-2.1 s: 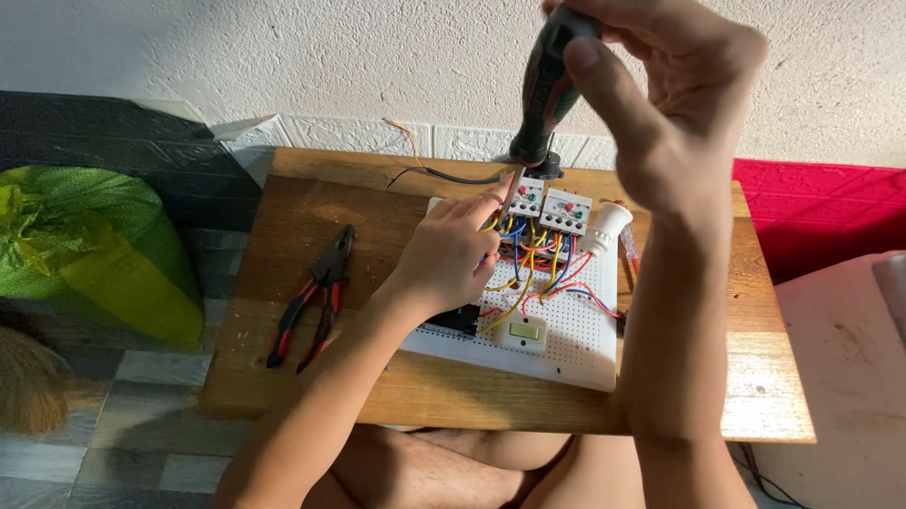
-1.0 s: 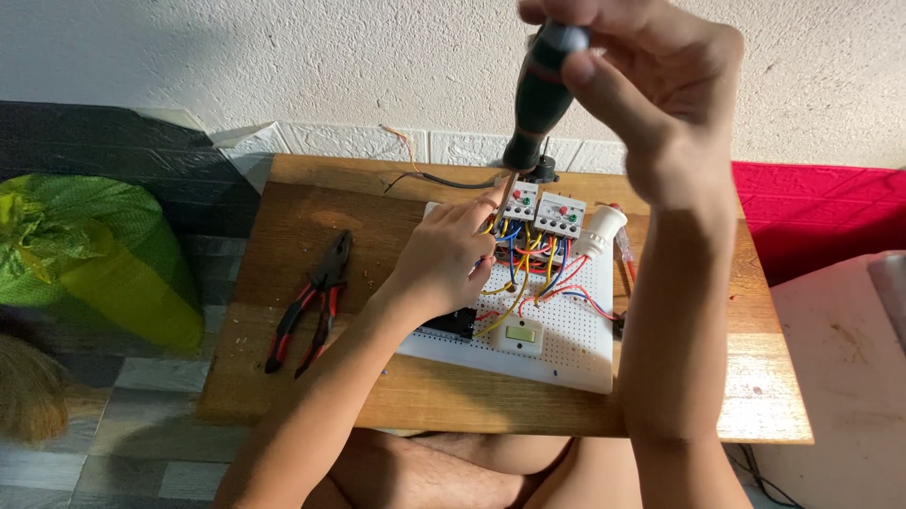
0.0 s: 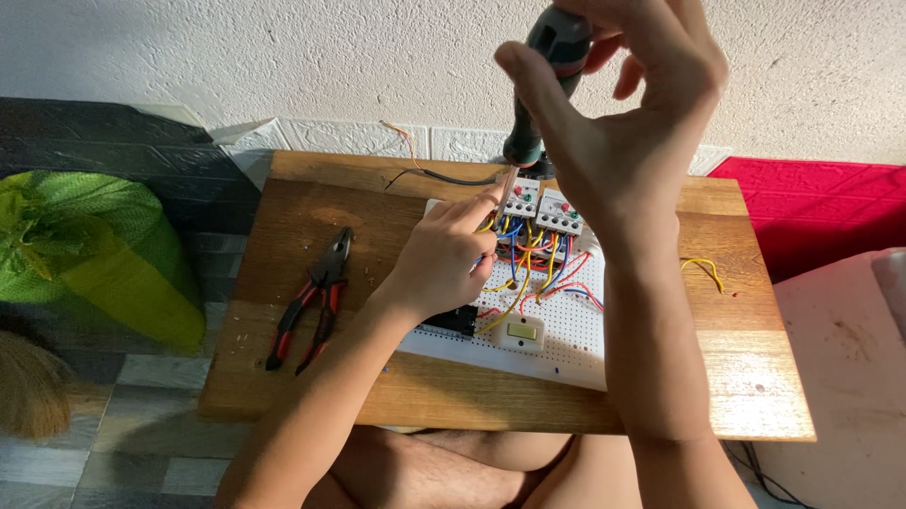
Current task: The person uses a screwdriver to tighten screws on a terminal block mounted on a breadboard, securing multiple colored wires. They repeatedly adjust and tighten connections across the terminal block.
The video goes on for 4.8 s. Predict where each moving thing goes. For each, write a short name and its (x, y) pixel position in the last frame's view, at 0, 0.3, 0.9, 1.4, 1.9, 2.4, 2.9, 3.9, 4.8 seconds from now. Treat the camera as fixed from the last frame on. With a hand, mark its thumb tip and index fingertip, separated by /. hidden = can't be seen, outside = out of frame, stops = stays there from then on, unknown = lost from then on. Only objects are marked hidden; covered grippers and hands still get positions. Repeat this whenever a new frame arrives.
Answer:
right hand: (512, 51)/(551, 21) (577, 44)/outside (536, 53)/(545, 6) (493, 45)/(546, 27) (585, 45)/outside (521, 44)/(557, 17) (556, 34)/(563, 12) (500, 64)/(531, 34) (537, 59)/(556, 21)

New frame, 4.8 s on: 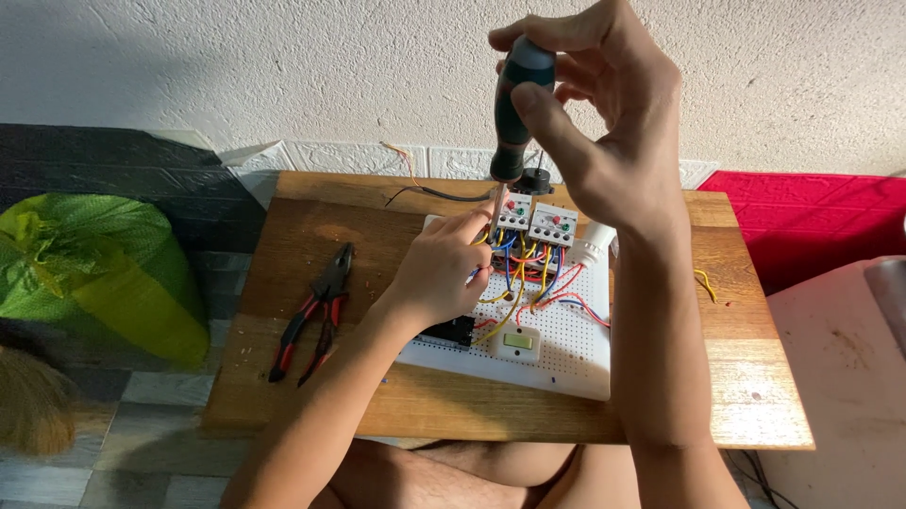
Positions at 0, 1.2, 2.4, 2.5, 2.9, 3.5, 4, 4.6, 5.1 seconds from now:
dark green-handled screwdriver: (512, 136) (507, 141) (525, 118) (526, 118) (509, 142) (515, 137) (511, 140) (513, 138) (508, 152)
right hand: (516, 87)/(532, 53) (493, 82)/(529, 51) (466, 80)/(526, 60) (468, 77)/(528, 60) (493, 73)/(520, 51) (513, 87)/(531, 43) (483, 82)/(524, 49) (504, 83)/(524, 44) (506, 113)/(523, 65)

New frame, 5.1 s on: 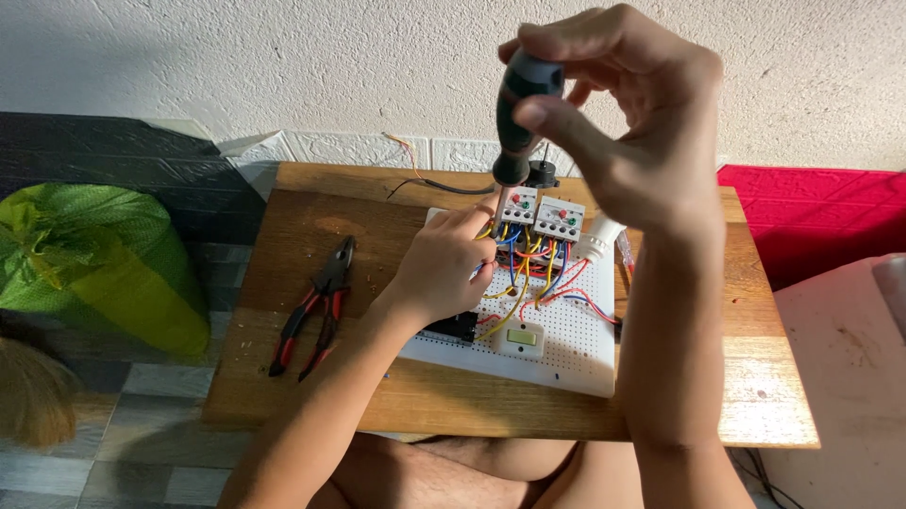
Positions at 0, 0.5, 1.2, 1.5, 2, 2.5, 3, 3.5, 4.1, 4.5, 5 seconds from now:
dark green-handled screwdriver: (517, 144) (512, 139) (515, 115) (513, 114) (513, 115) (514, 117) (516, 116) (553, 117) (586, 91) (596, 139) (579, 150)
short yellow wire: (705, 269) (705, 269) (705, 269) (705, 269) (705, 269) (705, 269) (705, 269) (705, 269) (705, 269) (705, 269) outside
left hand: (484, 259)/(470, 276) (484, 255)/(473, 268) (484, 257)/(476, 265) (484, 257)/(477, 264) (483, 257)/(478, 265) (483, 255)/(477, 264) (484, 256)/(477, 265) (501, 272)/(490, 271) (839, 365)/(847, 372) (729, 321)/(725, 288) (715, 322)/(713, 323)
right hand: (515, 102)/(534, 51) (504, 93)/(514, 47) (463, 92)/(500, 62) (459, 94)/(500, 64) (454, 97)/(503, 65) (451, 99)/(504, 66) (449, 95)/(506, 66) (521, 65)/(559, 22) (527, 80)/(566, 18) (563, 87)/(574, 23) (541, 87)/(556, 23)

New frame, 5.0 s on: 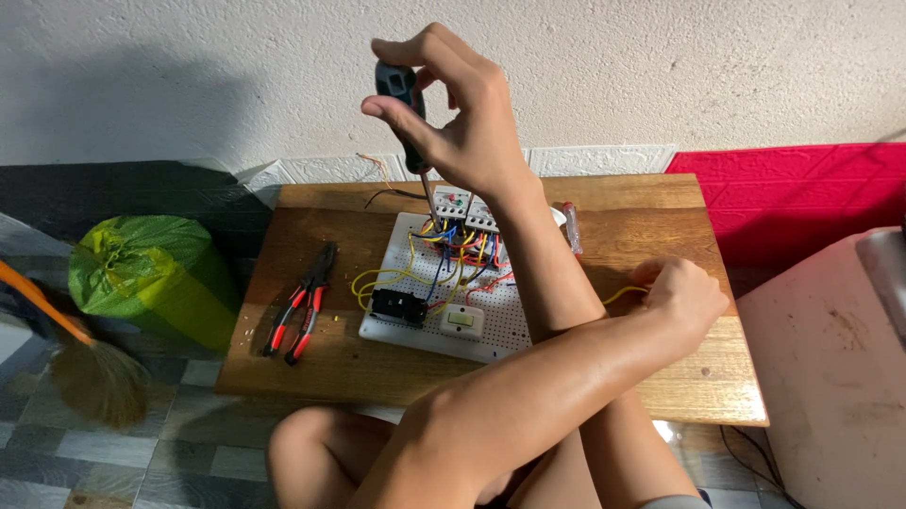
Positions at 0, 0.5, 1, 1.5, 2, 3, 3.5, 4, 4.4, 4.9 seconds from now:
dark green-handled screwdriver: (412, 144) (410, 146) (397, 145) (397, 144) (398, 141) (430, 118) (443, 116) (424, 127) (423, 143) (422, 140)
short yellow wire: (628, 290) (473, 380) (413, 346) (424, 336) (429, 298) (422, 242) (413, 244) (366, 201) (375, 203) (377, 204)
left hand: (675, 301)/(679, 303) (477, 300)/(492, 293) (444, 276)/(423, 288) (441, 262)/(422, 280) (429, 212)/(394, 246) (444, 250)/(421, 257) (429, 247)/(416, 257) (436, 261)/(419, 270) (440, 267)/(429, 274) (436, 266)/(420, 281)
right hand: (362, 103)/(370, 57) (363, 105)/(375, 58) (354, 101)/(372, 66) (355, 102)/(371, 62) (358, 102)/(373, 54) (424, 57)/(439, 21) (443, 41)/(468, 13) (410, 76)/(422, 45) (403, 72)/(413, 71) (404, 109)/(405, 54)

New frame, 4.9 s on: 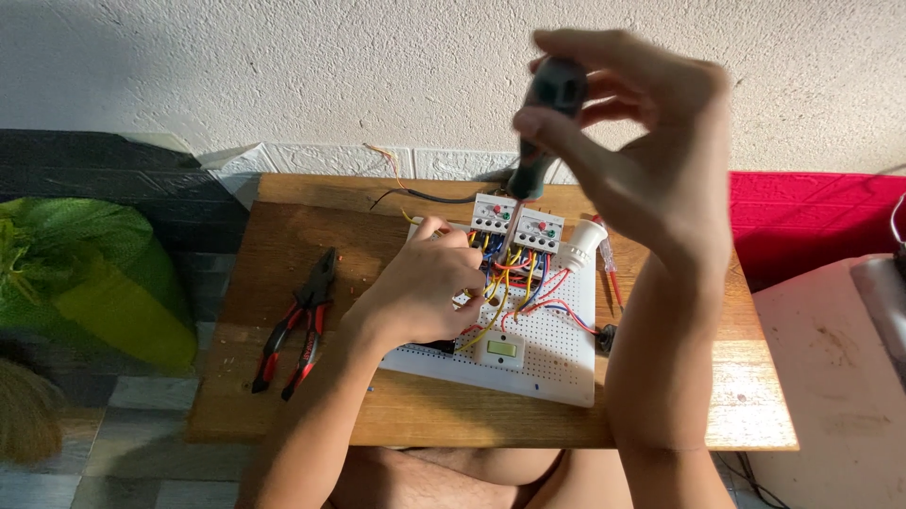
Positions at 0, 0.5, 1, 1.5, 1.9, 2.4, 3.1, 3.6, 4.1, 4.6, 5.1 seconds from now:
dark green-handled screwdriver: (535, 160) (551, 152) (532, 159) stops
short yellow wire: (411, 218) (411, 217) (415, 220) (417, 221) (415, 222) (432, 228) (463, 241) (459, 226) (466, 258) (513, 243) (512, 253)
left hand: (476, 292)/(456, 309) (475, 292)/(460, 307) (475, 290)/(456, 310) (483, 295)/(465, 306) (476, 290)/(459, 309) (481, 274)/(460, 288) (459, 246)/(466, 242) (439, 236)/(463, 231) (462, 264)/(466, 250) (492, 296)/(489, 293) (492, 315)/(482, 314)
right hand: (515, 116)/(534, 45) (527, 98)/(570, 33) (520, 104)/(551, 43) (573, 94)/(557, 53) (542, 98)/(549, 48) (553, 90)/(556, 43) stops

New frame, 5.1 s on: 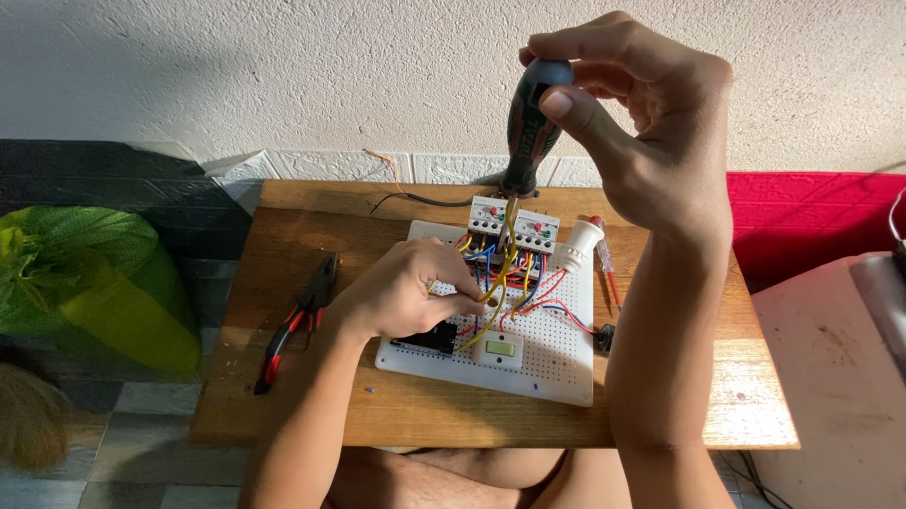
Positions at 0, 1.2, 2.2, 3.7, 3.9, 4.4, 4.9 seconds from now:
dark green-handled screwdriver: (525, 156) (524, 157) (518, 162) (516, 171) stops
short yellow wire: (508, 252) (541, 252) stops
left hand: (489, 313)/(480, 312) (485, 283)/(485, 287) stops
right hand: (545, 89)/(539, 45) (540, 86)/(534, 45) (549, 102)/(537, 72) (529, 107)/(536, 76) (534, 108)/(540, 68) (560, 97)/(528, 78) (534, 105)/(538, 64)

